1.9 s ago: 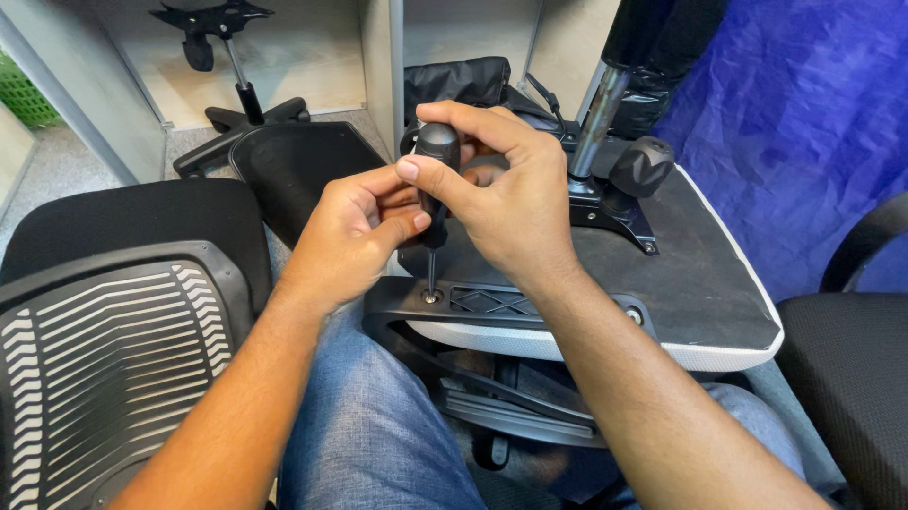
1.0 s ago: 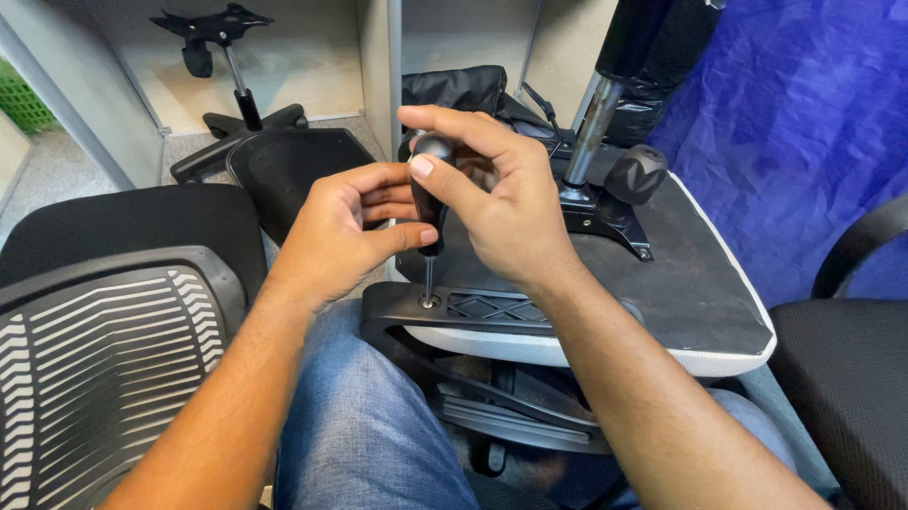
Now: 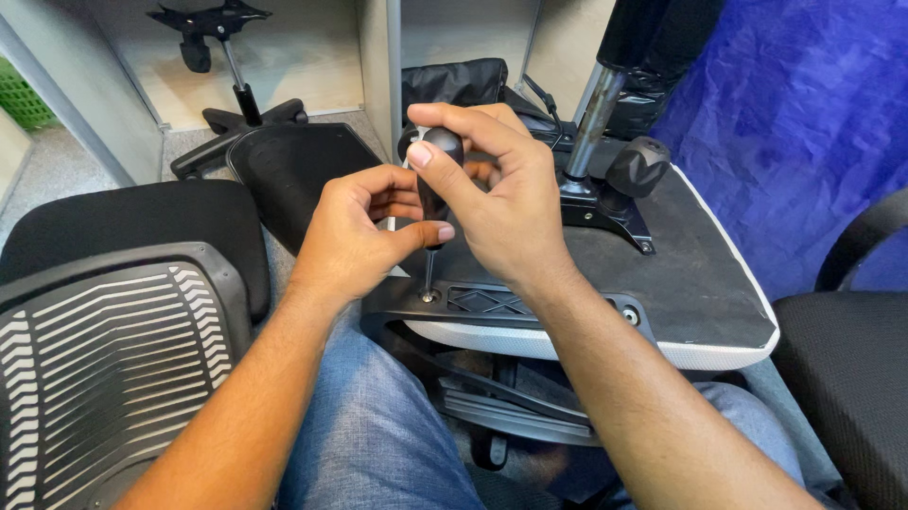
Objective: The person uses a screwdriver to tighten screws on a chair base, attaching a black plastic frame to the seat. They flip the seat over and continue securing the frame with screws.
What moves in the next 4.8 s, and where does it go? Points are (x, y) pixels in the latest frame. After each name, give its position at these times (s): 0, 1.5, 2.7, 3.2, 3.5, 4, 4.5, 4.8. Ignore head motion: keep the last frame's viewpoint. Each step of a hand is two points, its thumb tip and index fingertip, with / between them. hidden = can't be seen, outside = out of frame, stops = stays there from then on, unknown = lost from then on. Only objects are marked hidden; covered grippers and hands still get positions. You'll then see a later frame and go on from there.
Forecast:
left hand: (447, 238)/(435, 199) (441, 256)/(437, 220) (444, 237)/(445, 213) (439, 231)/(441, 199) (448, 240)/(433, 212) (444, 244)/(432, 209) (443, 240)/(428, 204) (440, 241)/(433, 199)
right hand: (423, 164)/(419, 122) (453, 142)/(414, 111) (421, 148)/(412, 110) (454, 135)/(424, 106) (425, 151)/(421, 109) (429, 152)/(421, 112) (425, 157)/(417, 117) (449, 146)/(423, 103)

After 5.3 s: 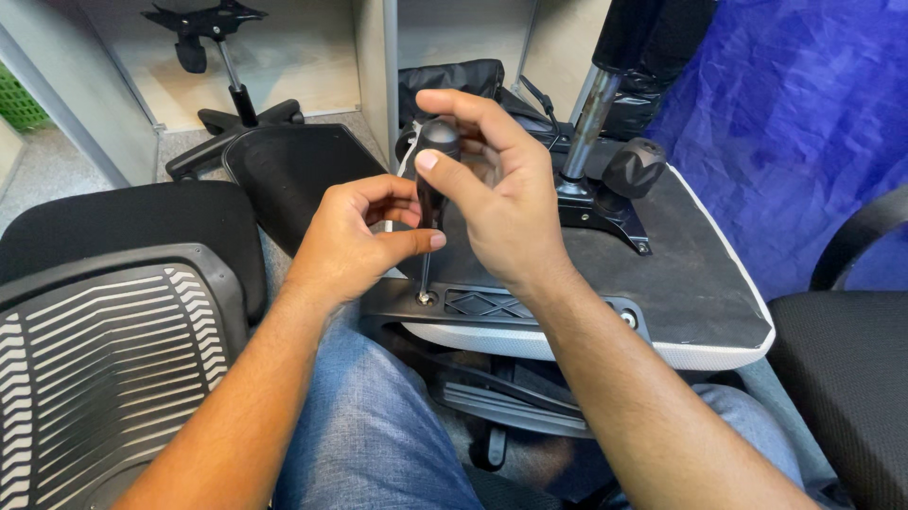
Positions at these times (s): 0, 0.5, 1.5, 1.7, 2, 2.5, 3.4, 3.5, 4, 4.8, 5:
left hand: (441, 244)/(430, 208) (440, 249)/(429, 214) (446, 250)/(442, 213) (451, 255)/(432, 230) (447, 248)/(441, 211) (441, 248)/(441, 222) (440, 268)/(428, 240) (444, 264)/(439, 233) (447, 247)/(435, 216) (441, 246)/(440, 210) (439, 238)/(439, 206)
right hand: (424, 163)/(424, 99) (419, 166)/(413, 110) (429, 161)/(424, 126) (428, 158)/(423, 122) (458, 149)/(423, 114) (440, 149)/(424, 120) (418, 169)/(411, 130) (425, 159)/(407, 119) (419, 162)/(409, 120) (431, 163)/(425, 107) (428, 162)/(429, 106)

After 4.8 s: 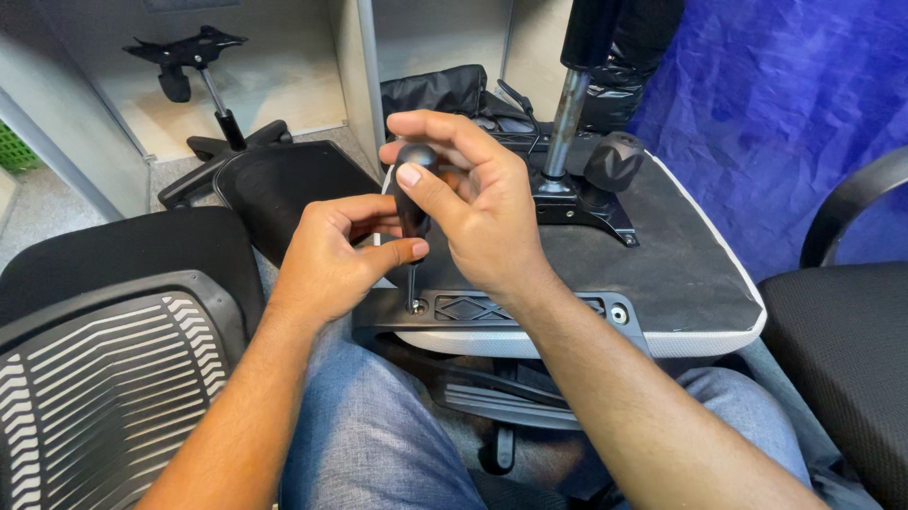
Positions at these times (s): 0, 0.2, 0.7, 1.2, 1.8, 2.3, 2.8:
left hand: (425, 254)/(422, 219) (423, 247)/(420, 216) (412, 237)/(425, 208) (406, 234)/(422, 200) (405, 232)/(421, 195) (403, 234)/(419, 193) (417, 243)/(418, 193)
right hand: (405, 174)/(395, 121) (402, 173)/(399, 120) (386, 183)/(399, 132) (382, 176)/(392, 128) (381, 171)/(390, 126) (379, 173)/(389, 127) (393, 166)/(382, 132)

